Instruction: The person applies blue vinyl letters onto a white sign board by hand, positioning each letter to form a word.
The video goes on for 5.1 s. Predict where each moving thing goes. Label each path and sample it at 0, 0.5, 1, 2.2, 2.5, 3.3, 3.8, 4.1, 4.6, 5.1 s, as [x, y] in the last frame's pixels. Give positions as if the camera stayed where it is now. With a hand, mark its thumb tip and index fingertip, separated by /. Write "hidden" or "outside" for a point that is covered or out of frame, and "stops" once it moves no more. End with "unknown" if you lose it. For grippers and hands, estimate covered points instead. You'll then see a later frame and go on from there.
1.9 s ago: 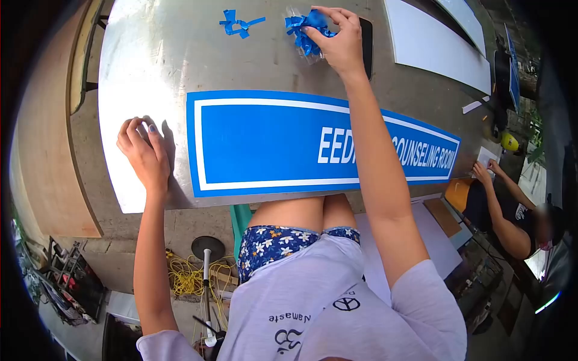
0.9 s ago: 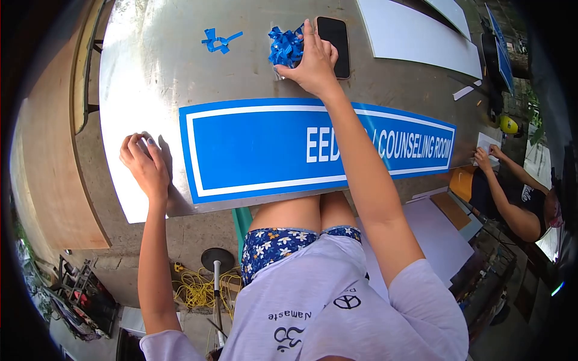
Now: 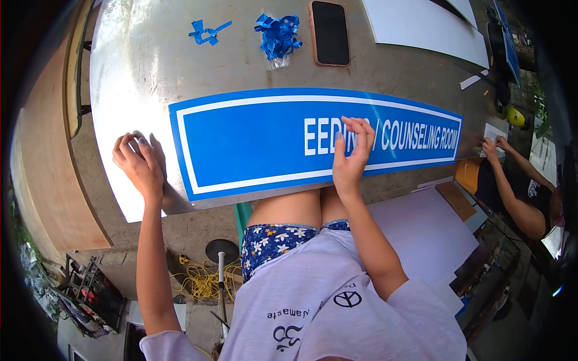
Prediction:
right hand: [338, 134]/[344, 118] [302, 126]/[309, 121] [301, 131]/[308, 122] [301, 129]/[308, 121] [301, 128]/[309, 122] [302, 130]/[308, 122] [301, 127]/[308, 120] [301, 124]/[308, 117] stops

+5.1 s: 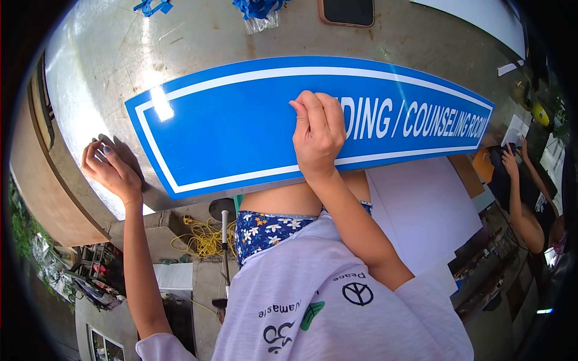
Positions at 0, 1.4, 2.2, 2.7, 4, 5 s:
small blue vinyl letter F cutout: hidden [293, 112] [289, 112] [289, 129] [292, 138] [287, 129]
right hand: [291, 101]/[301, 98] [291, 101]/[303, 100] [285, 109]/[296, 107] [297, 129]/[303, 129] [309, 148]/[308, 150] [293, 133]/[299, 134]

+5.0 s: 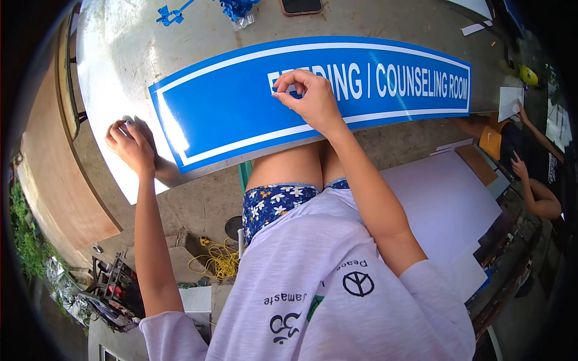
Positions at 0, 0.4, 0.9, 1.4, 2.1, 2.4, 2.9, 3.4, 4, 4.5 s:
crumpled wad of blue vinyl scraps and clear plastic: [238, 8] [238, 8] [238, 8] [238, 8] [238, 8] outside outside [215, 4] [213, 20] [214, 21]
small blue vinyl letter F cutout: [274, 91] [278, 93] [279, 95] [283, 107] outside hidden hidden hidden hidden hidden
right hand: [279, 95]/[283, 94] [286, 95]/[281, 83] [288, 94]/[286, 91] [289, 106]/[291, 105] [230, 1]/outside outside [239, 1]/outside [207, 18]/outside [212, 13]/outside [210, 9]/outside

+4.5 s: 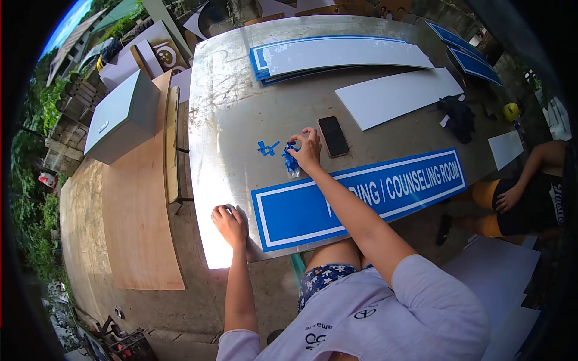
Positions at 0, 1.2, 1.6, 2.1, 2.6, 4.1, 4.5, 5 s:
crumpled wad of blue vinyl scraps and clear plastic: [292, 159] [308, 139] stops
right hand: [289, 151]/[291, 142] [311, 122]/[312, 124] [321, 122]/[321, 126] [403, 204]/[399, 205] [424, 307]/[421, 309] unknown

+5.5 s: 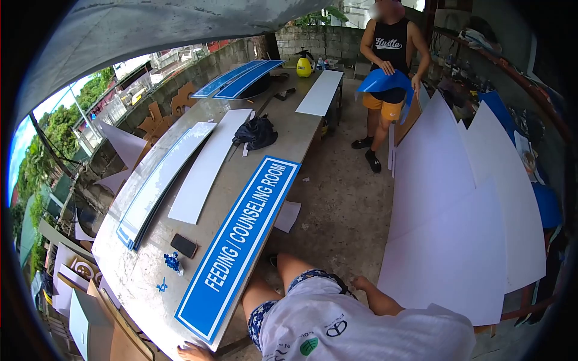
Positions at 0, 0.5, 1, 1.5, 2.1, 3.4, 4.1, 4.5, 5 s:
right hand: [349, 283]/[353, 285] [354, 287]/[356, 289] [341, 281]/[341, 280] unknown

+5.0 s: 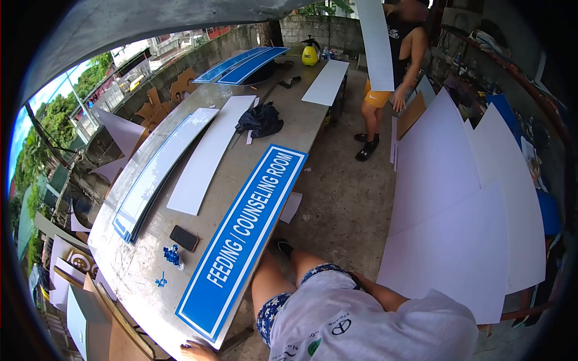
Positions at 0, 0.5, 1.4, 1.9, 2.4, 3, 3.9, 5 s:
left hand: [186, 341]/[181, 345] [186, 341]/[181, 345] [186, 341]/[183, 345] [173, 339]/[165, 342] [182, 332]/[170, 336] stops
right hand: [343, 279]/[340, 276] [342, 279]/[340, 276] [343, 273]/[342, 272] [336, 258]/[336, 255] [303, 232]/[299, 230] [209, 282]/[205, 277] [213, 285]/[206, 280] [213, 286]/[207, 280]

